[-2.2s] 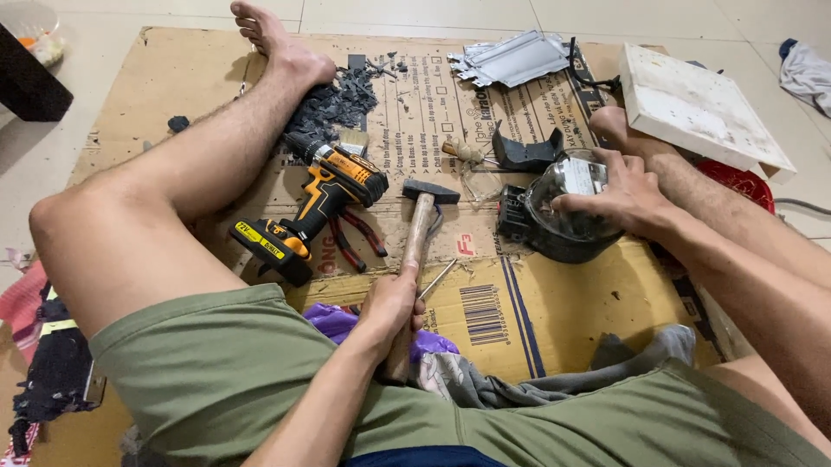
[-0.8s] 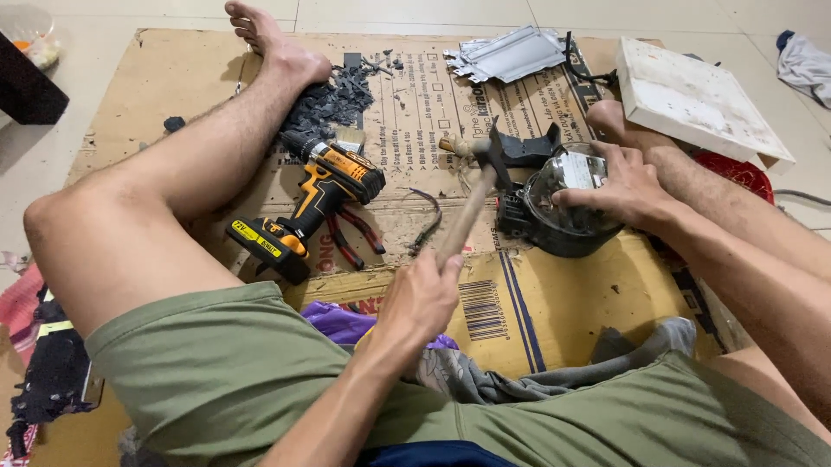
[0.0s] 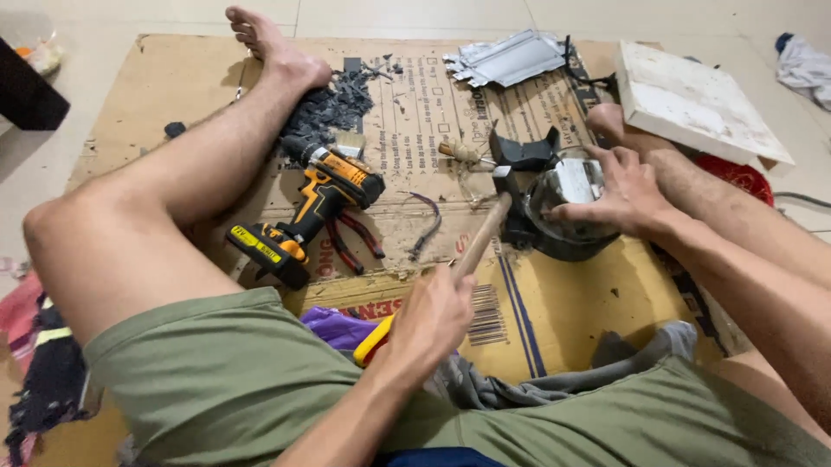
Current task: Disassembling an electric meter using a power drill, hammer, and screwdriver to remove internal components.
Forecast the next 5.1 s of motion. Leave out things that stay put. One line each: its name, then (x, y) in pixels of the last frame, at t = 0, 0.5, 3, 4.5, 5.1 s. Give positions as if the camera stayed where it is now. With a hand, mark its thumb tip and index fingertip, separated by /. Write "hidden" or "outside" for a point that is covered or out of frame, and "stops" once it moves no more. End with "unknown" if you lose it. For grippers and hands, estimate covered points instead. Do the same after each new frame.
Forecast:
wooden-handled hammer: (483, 236) (487, 201) (448, 223) (415, 250) (414, 251)
left hand: (474, 282)/(459, 294) (481, 249)/(471, 261) (436, 269)/(431, 292) (416, 279)/(416, 316) (416, 280)/(416, 319)
right hand: (544, 214)/(581, 144) (547, 214)/(582, 143) (828, 55)/(699, 26) (563, 247)/(549, 244) (558, 278)/(545, 278)

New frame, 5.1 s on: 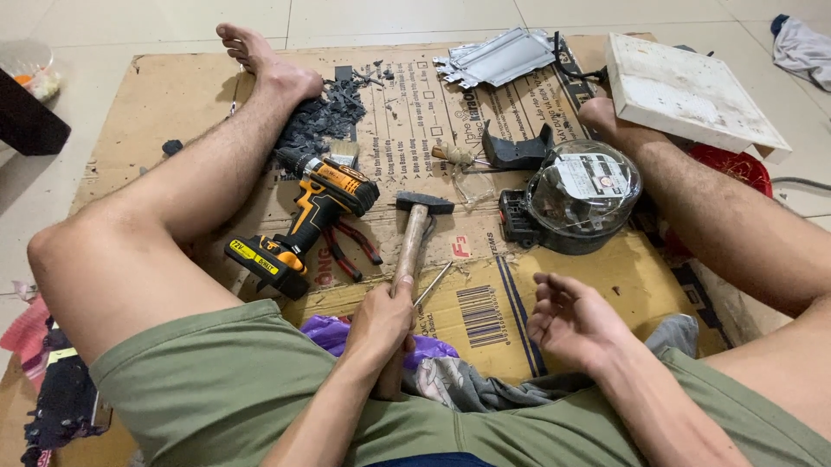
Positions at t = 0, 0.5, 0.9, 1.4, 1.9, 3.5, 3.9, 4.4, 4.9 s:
wooden-handled hammer: (409, 254) (409, 255) (477, 229) (461, 221) (400, 250) (394, 247) (384, 240) (388, 240) (394, 243)
white plastic tray: (693, 92) (693, 92) (693, 92) (693, 92) (693, 92) (624, 36) (445, 45) (389, 86) (400, 92)
left hand: (412, 282)/(414, 322) (421, 289)/(415, 316) (483, 280)/(467, 277) (462, 268)/(453, 269) (407, 282)/(394, 284) (404, 280)/(392, 290) (394, 273)/(376, 283) (398, 273)/(390, 290) (403, 277)/(393, 293)
right hand: (555, 275)/(542, 275) (545, 274)/(531, 276) (538, 275)/(524, 279) (538, 275)/(524, 278) (524, 277)/(511, 285) (620, 36)/(637, 39) (465, 73)/(459, 69) (430, 151)/(421, 124) (575, 141)/(606, 111)

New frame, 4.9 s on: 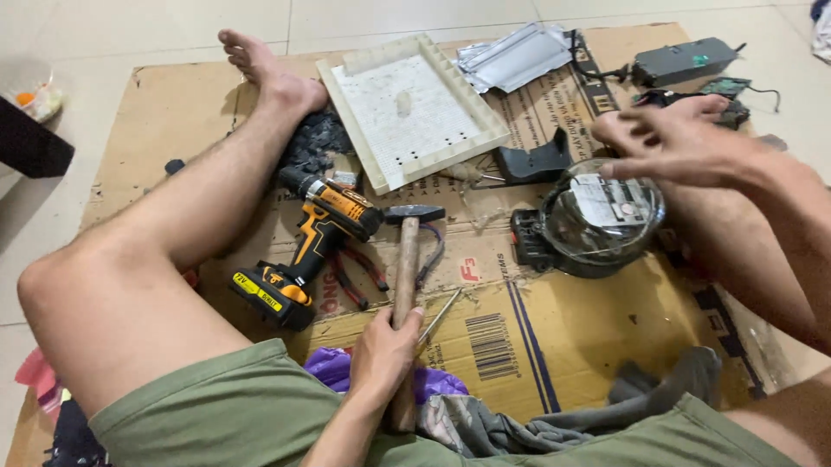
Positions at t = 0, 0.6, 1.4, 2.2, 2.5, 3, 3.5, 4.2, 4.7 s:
left hand: (416, 312)/(406, 324) (416, 315)/(406, 324) (418, 313)/(402, 319) (417, 314)/(405, 321) (418, 314)/(404, 321) (417, 315)/(402, 321) (411, 300)/(387, 301) (511, 241)/(505, 248) (526, 256)/(535, 241)
right hand: (604, 169)/(639, 134) (573, 178)/(601, 150) (563, 182)/(599, 169) (562, 177)/(595, 170) (565, 179)/(593, 170) (566, 182)/(597, 169) (584, 124)/(607, 146) (691, 204)/(654, 229) (656, 215)/(644, 223)

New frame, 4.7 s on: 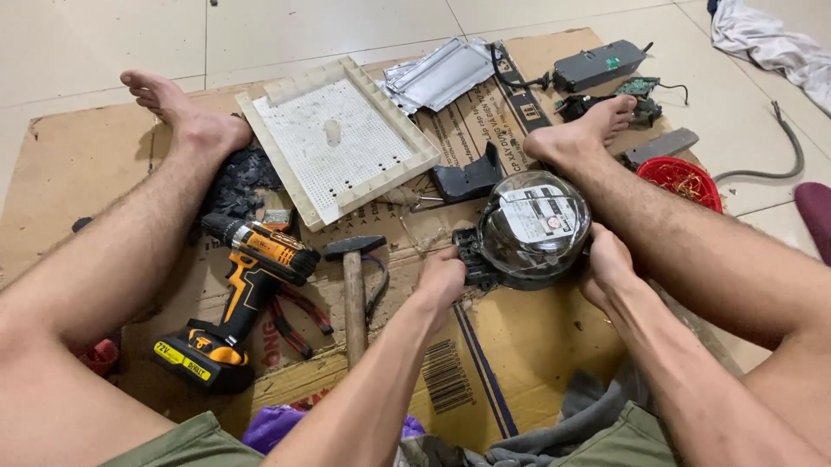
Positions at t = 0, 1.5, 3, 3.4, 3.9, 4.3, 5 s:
electric meter with glass dome: (528, 231) (349, 132) (346, 142) stops
clear glass shard: (426, 231) (426, 231) (430, 228) (406, 230) (266, 174) (284, 176) hidden
left hand: (467, 273)/(476, 255) (315, 188)/(312, 176) (420, 235)/(413, 243) (401, 248)/(400, 259) (273, 186)/(264, 199) (274, 184)/(264, 195) (297, 185)/(296, 188)
right hand: (588, 218)/(579, 225) (379, 113)/(379, 111) (469, 270)/(492, 263) (477, 248)/(487, 250) (479, 253)/(489, 255) (475, 237)/(482, 236) (465, 229)/(481, 226)

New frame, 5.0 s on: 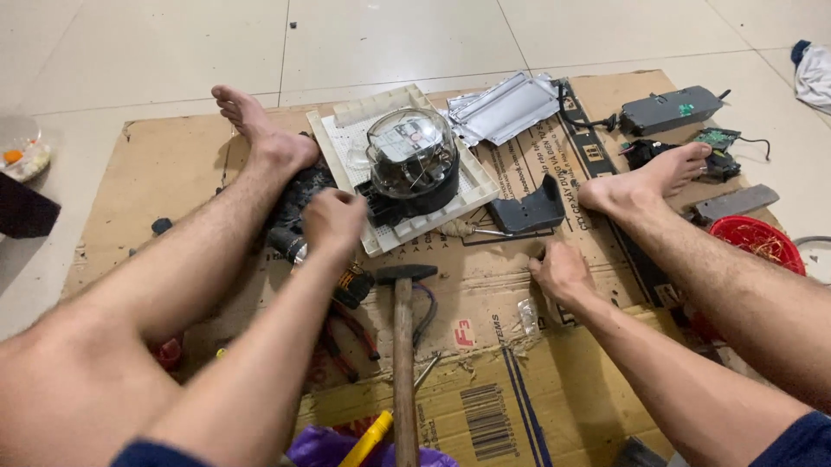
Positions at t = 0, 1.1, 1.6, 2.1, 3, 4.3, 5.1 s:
wooden-handled hammer: (404, 348) (404, 348) (404, 348) (404, 348) (404, 348) (438, 244) (310, 254)
left hand: (360, 204)/(357, 206) (421, 236)/(424, 237) (319, 158)/(332, 155) (204, 201)/(234, 125) (142, 142)/(190, 139) (140, 183)/(197, 135) (289, 265)/(281, 236)
right hand: (520, 261)/(536, 259) (812, 215)/(818, 216) outside/(821, 223) (807, 210)/(796, 203) (627, 274)/(609, 264) (413, 254)/(435, 250) (282, 293)/(308, 310)

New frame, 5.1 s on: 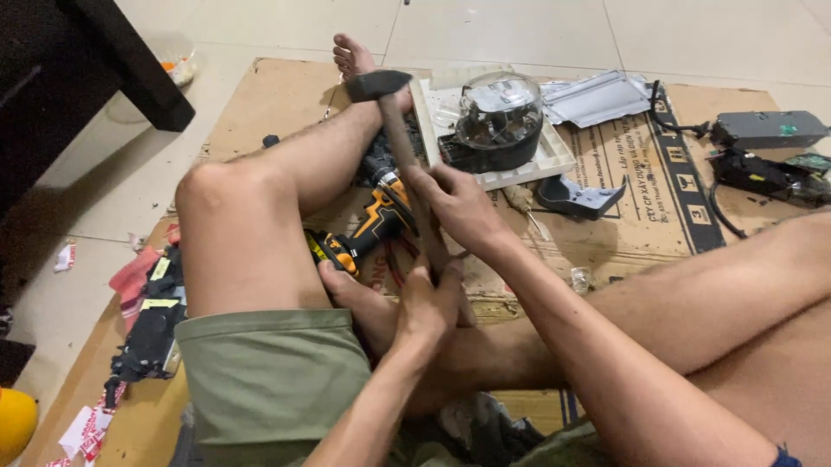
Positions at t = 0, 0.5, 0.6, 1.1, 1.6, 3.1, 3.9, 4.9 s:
wooden-handled hammer: (413, 175) (373, 215) (372, 218) (374, 203) (366, 178) (345, 184) stops
yellow and red screwdriver: hidden hidden (392, 361) (456, 283) (498, 229) (487, 236) (514, 249) (516, 251)
curved black plastic cover: (579, 198) (579, 198) (579, 198) (579, 198) (579, 198) (579, 198) (579, 198) (588, 157)
left hand: (403, 172)/(392, 157) (407, 252)/(407, 263) (391, 246)/(396, 261) (393, 233)/(392, 245) (372, 205)/(360, 212) (380, 241)/(366, 201) stops
right hand: (412, 175)/(421, 201) (421, 285)/(418, 281) (423, 300)/(418, 292) (465, 275)/(472, 275) (548, 230)/(558, 238) (468, 158)/(456, 160) (527, 218)/(527, 227) (579, 155)/(597, 158)

